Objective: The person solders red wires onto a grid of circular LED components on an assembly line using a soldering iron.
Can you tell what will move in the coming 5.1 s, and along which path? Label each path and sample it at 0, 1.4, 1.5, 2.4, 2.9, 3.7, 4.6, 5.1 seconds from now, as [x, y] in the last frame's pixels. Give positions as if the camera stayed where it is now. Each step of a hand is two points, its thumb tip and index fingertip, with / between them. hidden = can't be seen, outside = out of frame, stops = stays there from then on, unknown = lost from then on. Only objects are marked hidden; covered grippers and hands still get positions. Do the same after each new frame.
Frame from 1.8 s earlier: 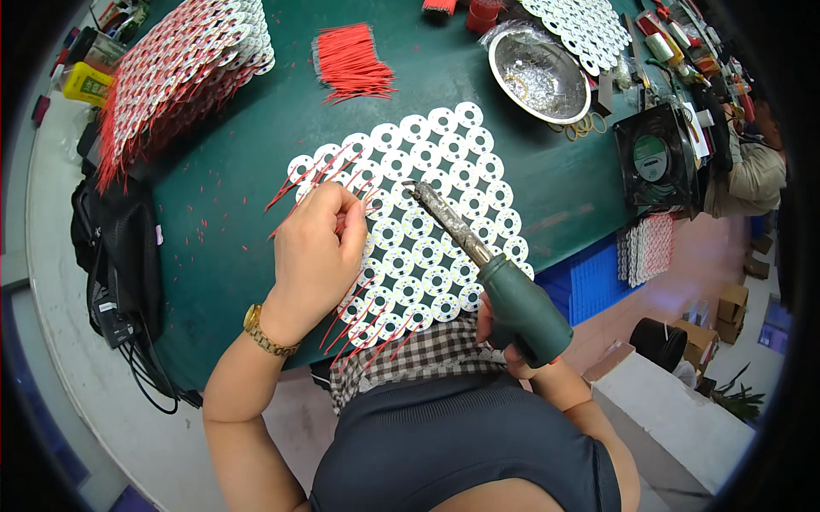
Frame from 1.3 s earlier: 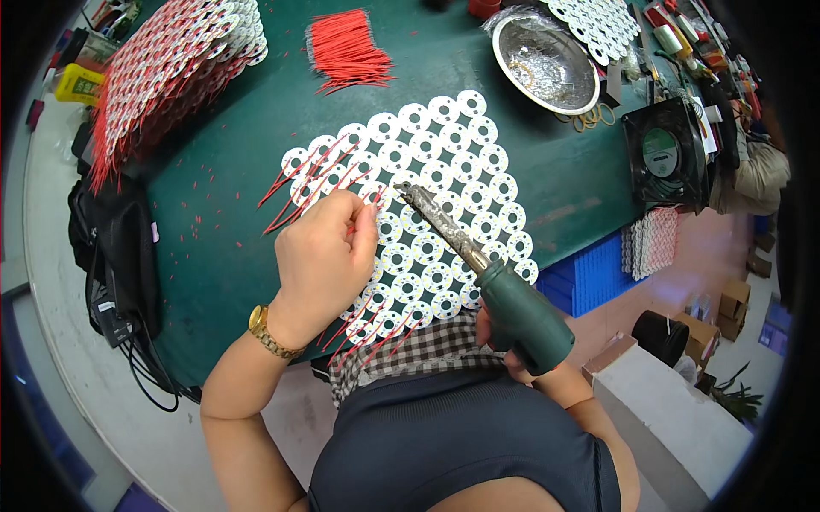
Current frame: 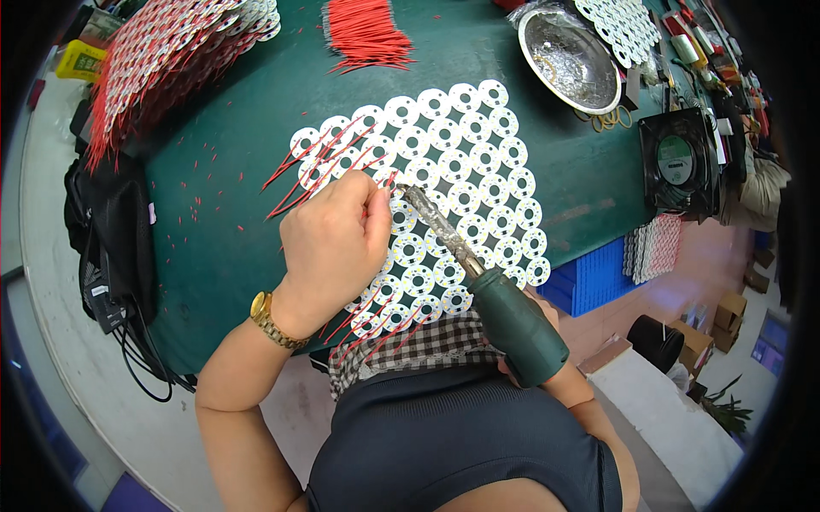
green soldering iron: [487, 283] [515, 276] [502, 280] [470, 292] [477, 292] [474, 293] [505, 305] [488, 302]
white panel of circular LED boards: [418, 205] [399, 207] [401, 216] stops
small bunch of red wires: [387, 187] [371, 266] [370, 271] [347, 232] [344, 234] [348, 232] [364, 243] [361, 237]
left hand: [379, 192]/[371, 203] [373, 316]/[360, 307] [363, 284]/[350, 285] [346, 233]/[334, 248] [344, 231]/[334, 245] [348, 231]/[337, 245] [357, 242]/[345, 255] [355, 243]/[345, 253]
right hand: [470, 366]/[481, 313] [520, 374]/[491, 295] [506, 384]/[481, 302] [468, 372]/[461, 322] [469, 375]/[464, 315] [467, 375]/[462, 320] [492, 386]/[485, 311] [480, 380]/[481, 317]

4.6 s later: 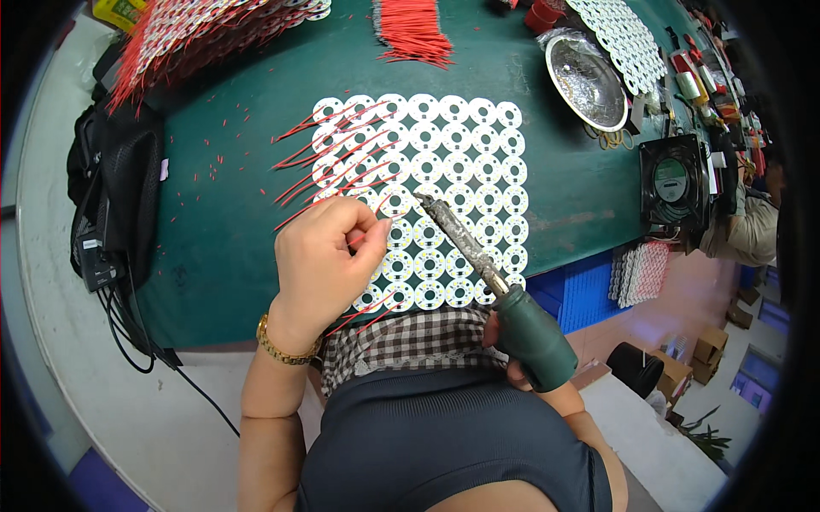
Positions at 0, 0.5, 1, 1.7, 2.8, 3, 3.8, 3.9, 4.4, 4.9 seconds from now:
green soldering iron: [510, 300] [493, 298] [489, 298] [530, 294] [564, 274] [557, 281] [497, 308] [495, 309] [516, 310] [528, 316]
small bunch of red wires: hidden hidden hidden hidden [406, 39] [385, 151] [376, 226] [378, 227] [380, 227] [387, 247]
left hand: [379, 221]/[365, 232] [375, 223]/[364, 232] [381, 221]/[365, 236] [374, 225]/[362, 232] [401, 39]/[390, 38] [364, 160]/[357, 157] [369, 236]/[365, 242] [372, 235]/[368, 242] [371, 235]/[368, 243] [376, 257]/[372, 261]
right hand: [497, 377]/[488, 307] [482, 374]/[484, 313] [473, 379]/[482, 317] [516, 385]/[496, 302] [557, 352]/[529, 282] [553, 366]/[523, 291] [493, 382]/[488, 319] [489, 389]/[486, 323] [496, 382]/[491, 327] [517, 384]/[500, 328]

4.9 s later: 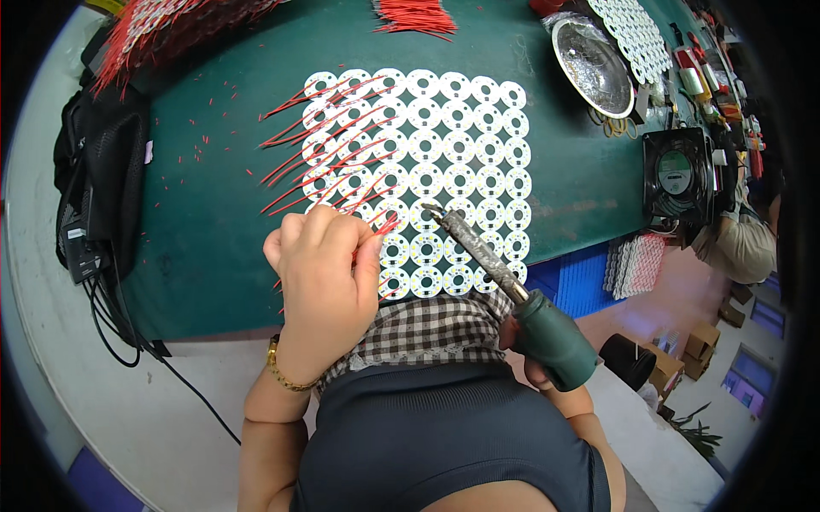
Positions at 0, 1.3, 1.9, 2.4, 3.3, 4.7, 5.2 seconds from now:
green soldering iron: [529, 306] [520, 299] [513, 318] [495, 322] [519, 327] [529, 333] [515, 331]
small bunch of red wires: [383, 230] [379, 232] [366, 254] [369, 245] [367, 264] [397, 280] [377, 266]
left hand: [371, 241]/[367, 246] [366, 241]/[360, 247] [359, 256]/[351, 267] [363, 248]/[353, 263] [363, 266]/[351, 277] [388, 282]/[377, 283] [373, 272]/[362, 278]
right hand: [518, 377]/[499, 318] [491, 382]/[497, 305] [500, 402]/[490, 327] [486, 393]/[488, 326] [504, 398]/[502, 329] [498, 406]/[493, 345] [502, 399]/[503, 336]

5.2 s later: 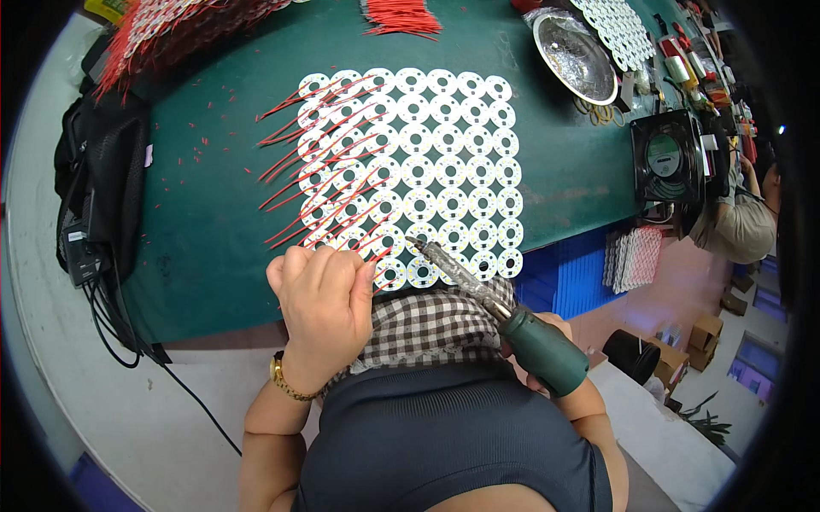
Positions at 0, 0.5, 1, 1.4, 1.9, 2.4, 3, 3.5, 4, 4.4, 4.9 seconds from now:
green soldering iron: [515, 324] [500, 327] [500, 331] [528, 317] [504, 314] [498, 318] [525, 311] [520, 316] [519, 316] [513, 321] [506, 320]
small bunch of red wires: [374, 260] [376, 261] [375, 261] [324, 260] [378, 261] [371, 263] [302, 275] [400, 246] stops
left hand: [370, 266]/[359, 272] [372, 268]/[362, 271] [367, 264]/[360, 274] [330, 261]/[323, 274] [368, 263]/[358, 274] [363, 265]/[356, 274] [306, 275]/[300, 289] [394, 249]/[383, 263] [389, 251]/[377, 264] [389, 248]/[375, 262] [392, 248]/[381, 267]
right hand: [506, 393]/[503, 329] [501, 403]/[498, 345] [496, 391]/[499, 335] [510, 397]/[502, 327] [525, 383]/[494, 330] [510, 395]/[493, 332] [519, 390]/[504, 331] [517, 394]/[506, 322] [514, 395]/[505, 326] [512, 394]/[505, 330] [499, 398]/[504, 332]

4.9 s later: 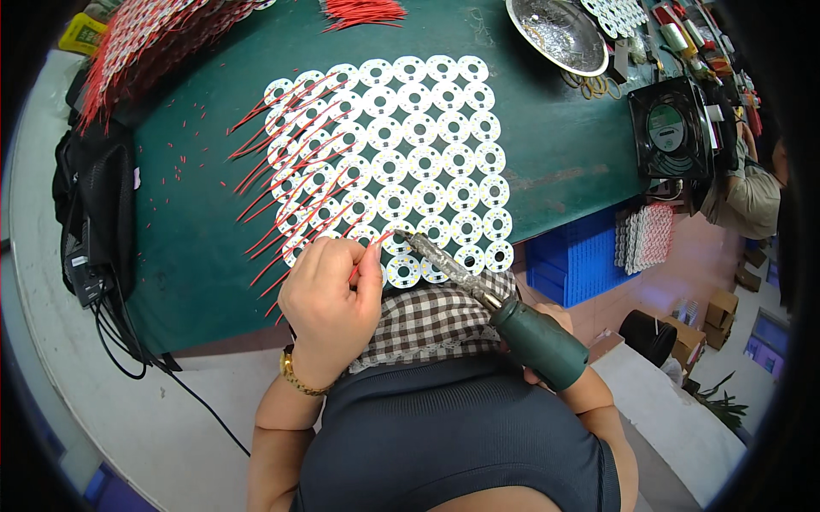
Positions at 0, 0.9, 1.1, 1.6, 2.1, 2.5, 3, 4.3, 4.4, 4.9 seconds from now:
green soldering iron: [505, 312] [526, 320] [522, 319] [522, 328] [516, 327] [514, 327] [529, 329] [511, 334] [512, 335] [535, 329]
small bunch of red wires: [377, 243] [371, 250] [356, 261] [367, 265] [375, 269] [376, 265] [378, 263] [390, 271] [392, 271] [385, 272]
left hand: [372, 247]/[361, 266] [368, 256]/[355, 265] [347, 266]/[339, 266] [364, 265]/[357, 274] [366, 270]/[362, 272] [366, 266]/[363, 270] [367, 266]/[363, 268] [388, 275]/[377, 284] [390, 273]/[378, 282] [381, 273]/[372, 285]
right hand: [499, 394]/[503, 325] [505, 392]/[508, 320] [503, 392]/[508, 324] [512, 394]/[513, 328] [510, 399]/[512, 329] [503, 398]/[515, 332] [508, 399]/[514, 332] [510, 406]/[509, 339] [509, 410]/[511, 341] [502, 398]/[508, 340]

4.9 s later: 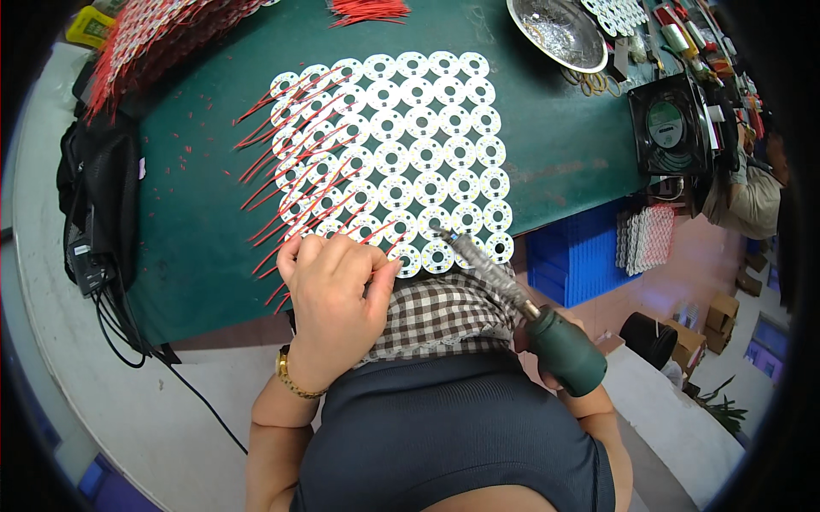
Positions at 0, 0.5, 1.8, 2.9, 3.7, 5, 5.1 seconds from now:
green soldering iron: [539, 323] [552, 290] [552, 255] [523, 333] [518, 337] [499, 290] [500, 291]
small bunch of red wires: hidden hidden [341, 76] [397, 262] [397, 258] [387, 207] [388, 206]
left hand: [389, 262]/[380, 274] [400, 285]/[384, 226] [343, 83]/[351, 74] [387, 269]/[382, 274] [389, 268]/[384, 271] [377, 214]/[370, 217] [378, 212]/[372, 215]
right hand: [508, 393]/[512, 334] [542, 360]/[520, 300] [550, 345]/[521, 260] [524, 406]/[514, 339] [501, 404]/[507, 344] [488, 376]/[493, 308] [487, 378]/[494, 308]

